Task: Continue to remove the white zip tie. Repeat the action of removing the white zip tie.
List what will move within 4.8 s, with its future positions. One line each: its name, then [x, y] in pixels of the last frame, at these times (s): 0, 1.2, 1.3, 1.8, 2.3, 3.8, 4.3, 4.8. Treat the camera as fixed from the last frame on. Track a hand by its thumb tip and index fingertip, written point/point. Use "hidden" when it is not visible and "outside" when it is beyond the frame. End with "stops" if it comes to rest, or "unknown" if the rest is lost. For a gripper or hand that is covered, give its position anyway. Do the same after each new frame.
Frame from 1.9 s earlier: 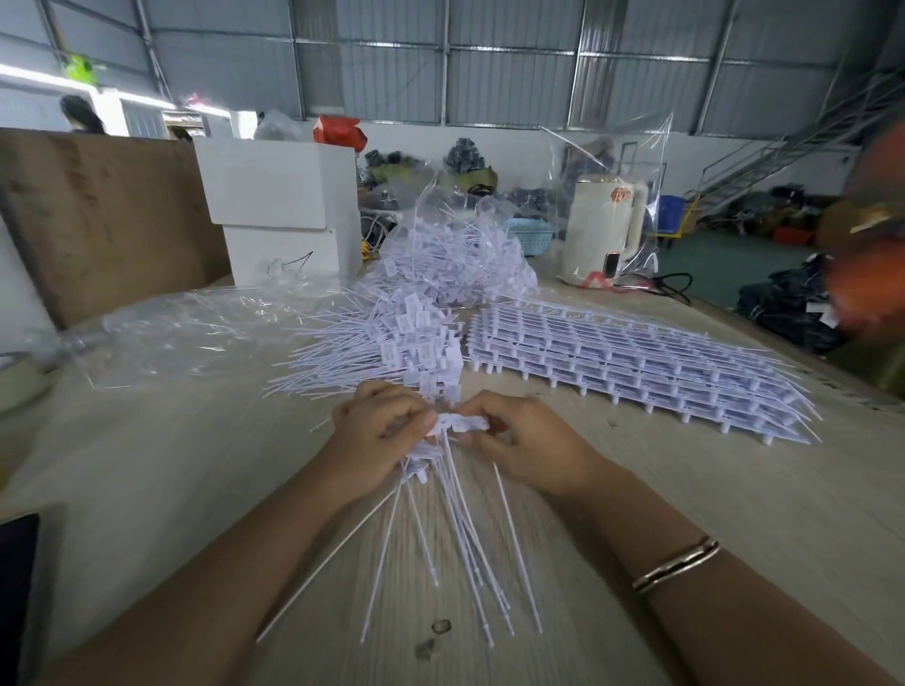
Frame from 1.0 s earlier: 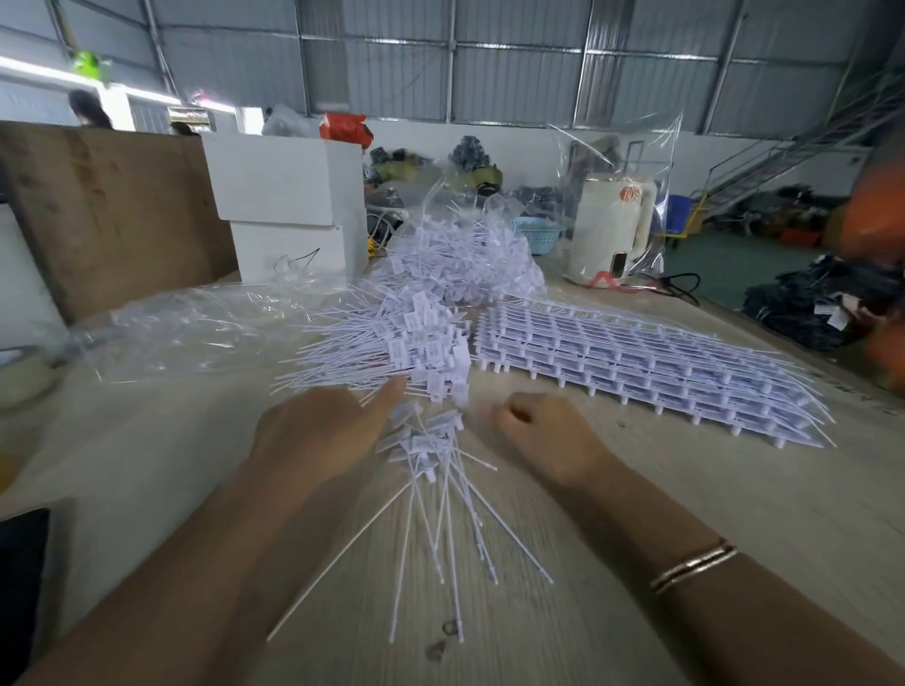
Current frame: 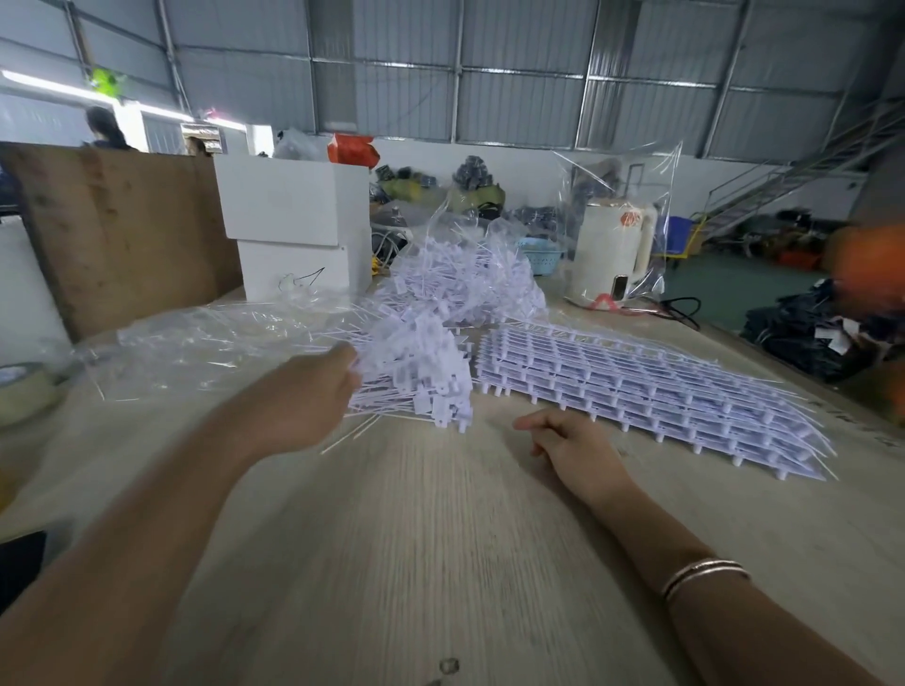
strip of white zip ties: hidden hidden hidden [624, 315] [580, 405] [552, 398] [510, 439] [500, 435]
left hand: [358, 372]/[344, 386] [418, 425]/[449, 384] [432, 438]/[466, 403] [435, 443]/[476, 422] [420, 404]/[447, 389] [376, 355]/[403, 350] [339, 505]/[334, 532] [429, 440]/[406, 431]
right hand: [542, 426]/[516, 427] [538, 345]/[536, 323] [525, 339]/[524, 314] [541, 279]/[530, 268] [475, 491]/[451, 478] [535, 379]/[554, 406] [499, 425]/[514, 448] [486, 436]/[515, 447]

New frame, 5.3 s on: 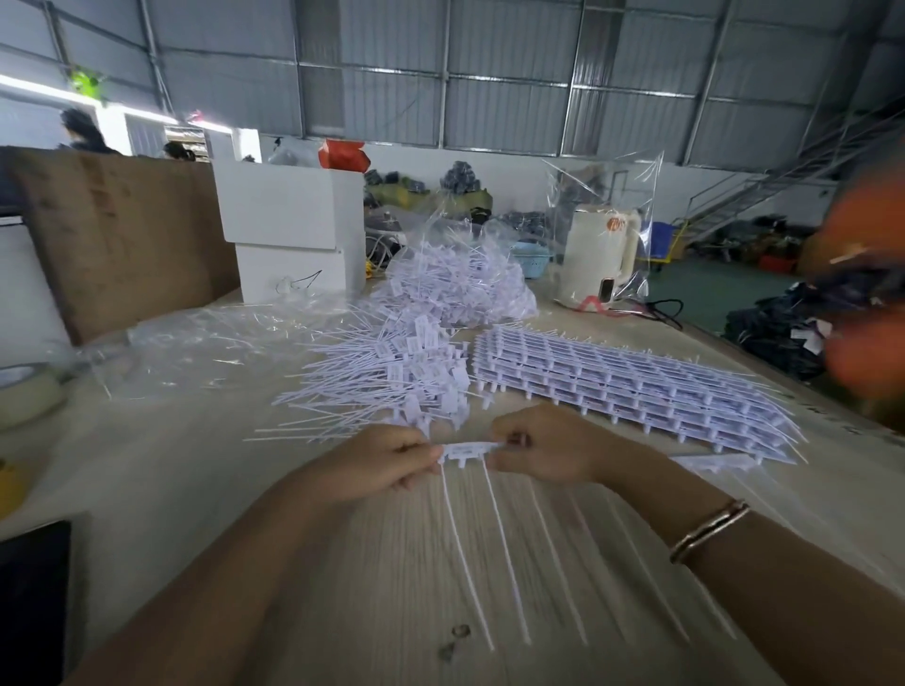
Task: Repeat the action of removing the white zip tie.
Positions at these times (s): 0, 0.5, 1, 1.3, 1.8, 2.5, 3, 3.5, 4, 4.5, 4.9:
strip of white zip ties: [488, 453] [597, 462] [584, 462] [598, 466] [583, 467] [624, 466] [604, 465] [574, 459] [548, 457] [490, 456] [519, 448]
left hand: [439, 442]/[430, 478] [433, 460]/[425, 475] [462, 459]/[443, 482] [453, 465]/[438, 476] [448, 435]/[450, 450] [436, 448]/[433, 454] [459, 460]/[446, 468] [461, 444]/[465, 451] [443, 455]/[437, 456] [454, 445]/[442, 457] [442, 445]/[427, 452]
right hand: [478, 455]/[486, 462] [468, 433]/[471, 459] [445, 480]/[448, 455] [463, 465]/[462, 468] [441, 473]/[443, 435] [492, 459]/[492, 452] [470, 465]/[474, 468] [440, 471]/[449, 437] [500, 431]/[498, 453] [459, 467]/[463, 442] [507, 434]/[510, 452]

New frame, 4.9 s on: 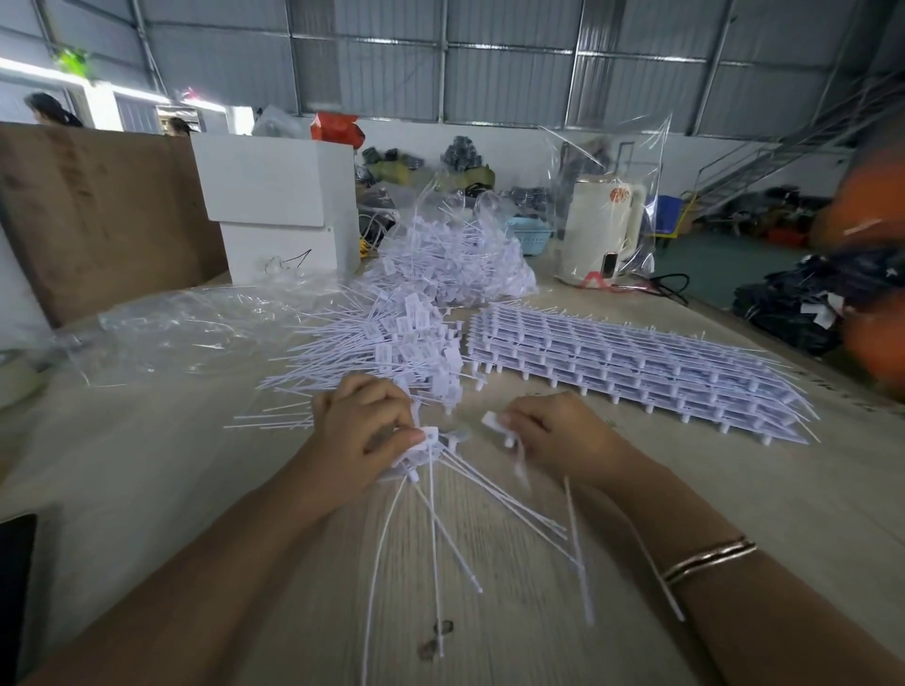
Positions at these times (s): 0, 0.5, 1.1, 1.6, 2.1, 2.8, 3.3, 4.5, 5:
strip of white zip ties: [509, 431] [479, 433] [475, 439] [481, 437] [466, 436] hidden hidden hidden hidden
bunch of white zip ties: [427, 474] [427, 474] [427, 474] [427, 474] [427, 474] [427, 474] [417, 475] [393, 363] hidden
left hand: [424, 430]/[411, 438] [433, 431]/[431, 443] [420, 409]/[432, 399] [436, 428]/[426, 424] [456, 415]/[447, 431] [433, 399]/[407, 396] [471, 478]/[376, 517] [340, 372]/[360, 340] [503, 422]/[522, 407]
right hand: [497, 417]/[500, 436] [462, 448]/[457, 429] [449, 446]/[450, 428] [466, 428]/[474, 445] [432, 449]/[439, 419] [439, 418]/[441, 395] [454, 479]/[447, 499] [523, 417]/[485, 417] [561, 341]/[534, 346]

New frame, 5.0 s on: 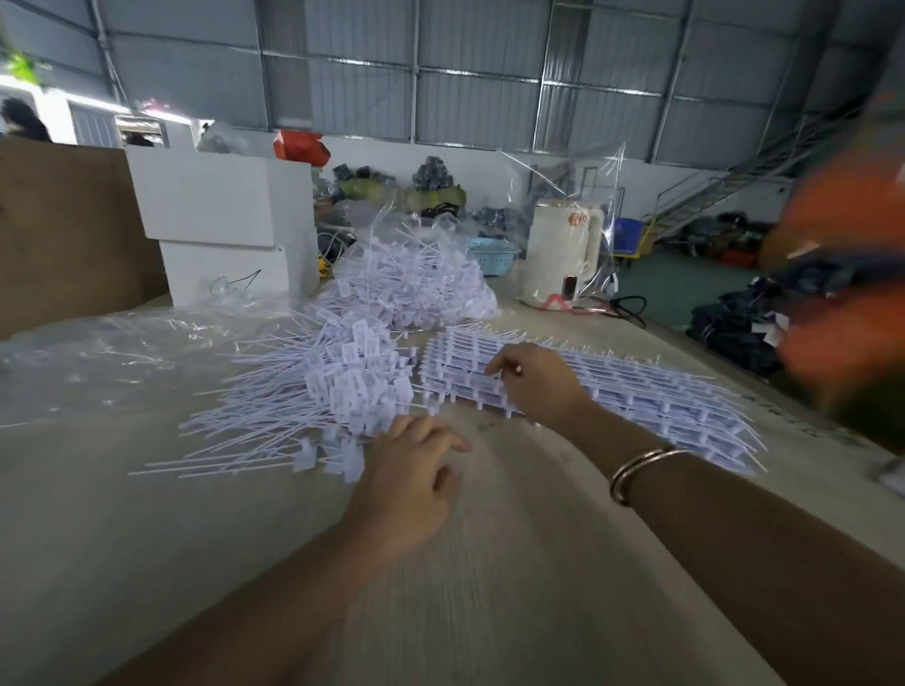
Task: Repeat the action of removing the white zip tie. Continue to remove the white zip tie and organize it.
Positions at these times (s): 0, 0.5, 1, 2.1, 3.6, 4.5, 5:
strip of white zip ties: hidden hidden [557, 336] [490, 533] [520, 444] [534, 475] [529, 478]
left hand: [448, 459]/[469, 441] [459, 479]/[481, 478] [457, 485]/[479, 480] [387, 401]/[401, 412] [379, 480]/[377, 487] [375, 488]/[380, 491] [369, 473]/[361, 489]
right hand: [512, 369]/[486, 374] [504, 325]/[502, 329] [503, 306]/[513, 324] [414, 421]/[391, 386] [379, 486]/[373, 459] [385, 475]/[383, 457] [385, 483]/[388, 465]

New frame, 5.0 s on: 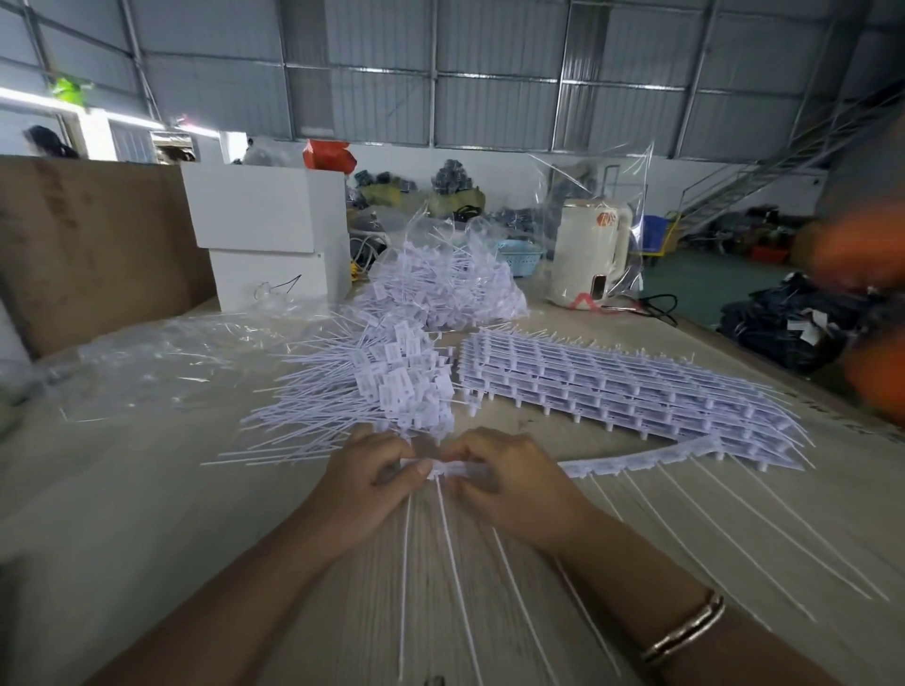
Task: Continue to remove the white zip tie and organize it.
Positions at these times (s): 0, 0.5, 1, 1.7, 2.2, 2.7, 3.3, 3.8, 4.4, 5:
strip of white zip ties: [580, 468] [586, 469] [534, 475] [586, 472] [575, 464] [576, 469] [573, 470] [558, 471] [563, 472] [481, 466]
left hand: [430, 462]/[417, 479] [429, 453]/[433, 466] [388, 438]/[396, 449] [434, 456]/[431, 474] [432, 452]/[430, 463] [411, 447]/[413, 444] [425, 455]/[419, 469] [413, 443]/[427, 446] [414, 448]/[406, 453] [435, 464]/[431, 474]
right hand: [442, 472]/[442, 456] [454, 450]/[452, 469] [501, 404]/[494, 417] [456, 475]/[460, 459] [456, 444]/[451, 461] [443, 463]/[453, 455] [439, 463]/[438, 448] [446, 438]/[438, 461] [435, 460]/[443, 448] [449, 472]/[454, 452]

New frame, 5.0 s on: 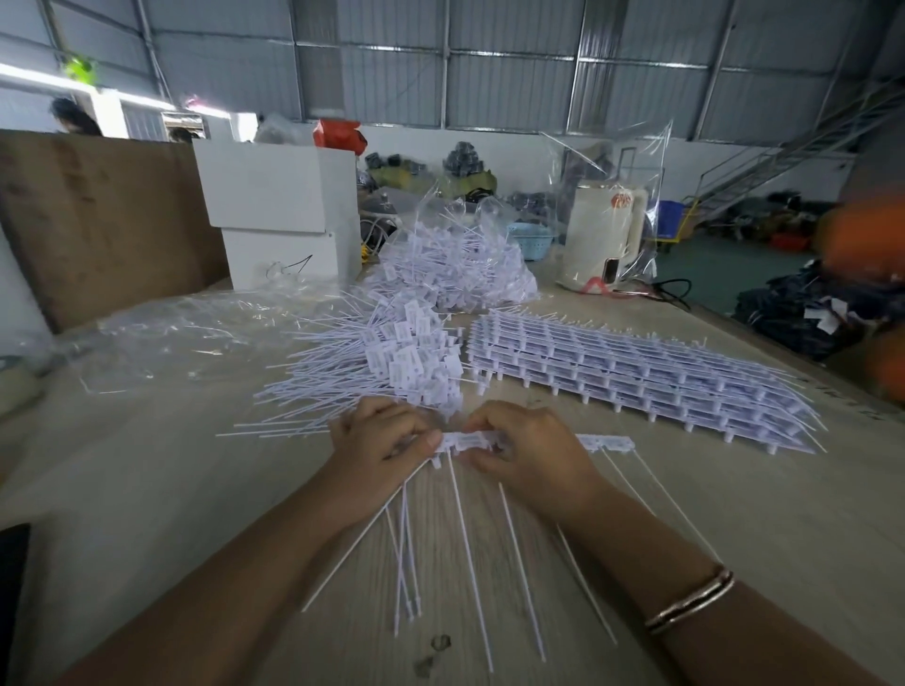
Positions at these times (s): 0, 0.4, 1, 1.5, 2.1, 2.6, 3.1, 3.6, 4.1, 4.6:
strip of white zip ties: [488, 441] [489, 441] [543, 438] [478, 439] [480, 439] [509, 410] [471, 437] [554, 442] [472, 429] [543, 436]
left hand: [443, 437]/[438, 448] [443, 429]/[441, 436] [440, 425]/[430, 436] [445, 430]/[446, 437] [452, 431]/[446, 442] [429, 419]/[435, 431] [450, 426]/[437, 439] [412, 414]/[411, 424] [448, 419]/[443, 436] [410, 401]/[408, 415]
right hand: [456, 447]/[461, 428] [458, 421]/[454, 439] [427, 453]/[435, 419] [461, 428]/[457, 445] [433, 447]/[439, 414] [505, 402]/[492, 418] [429, 446]/[441, 409] [522, 408]/[515, 414] [444, 448]/[452, 414] [513, 396]/[506, 408]

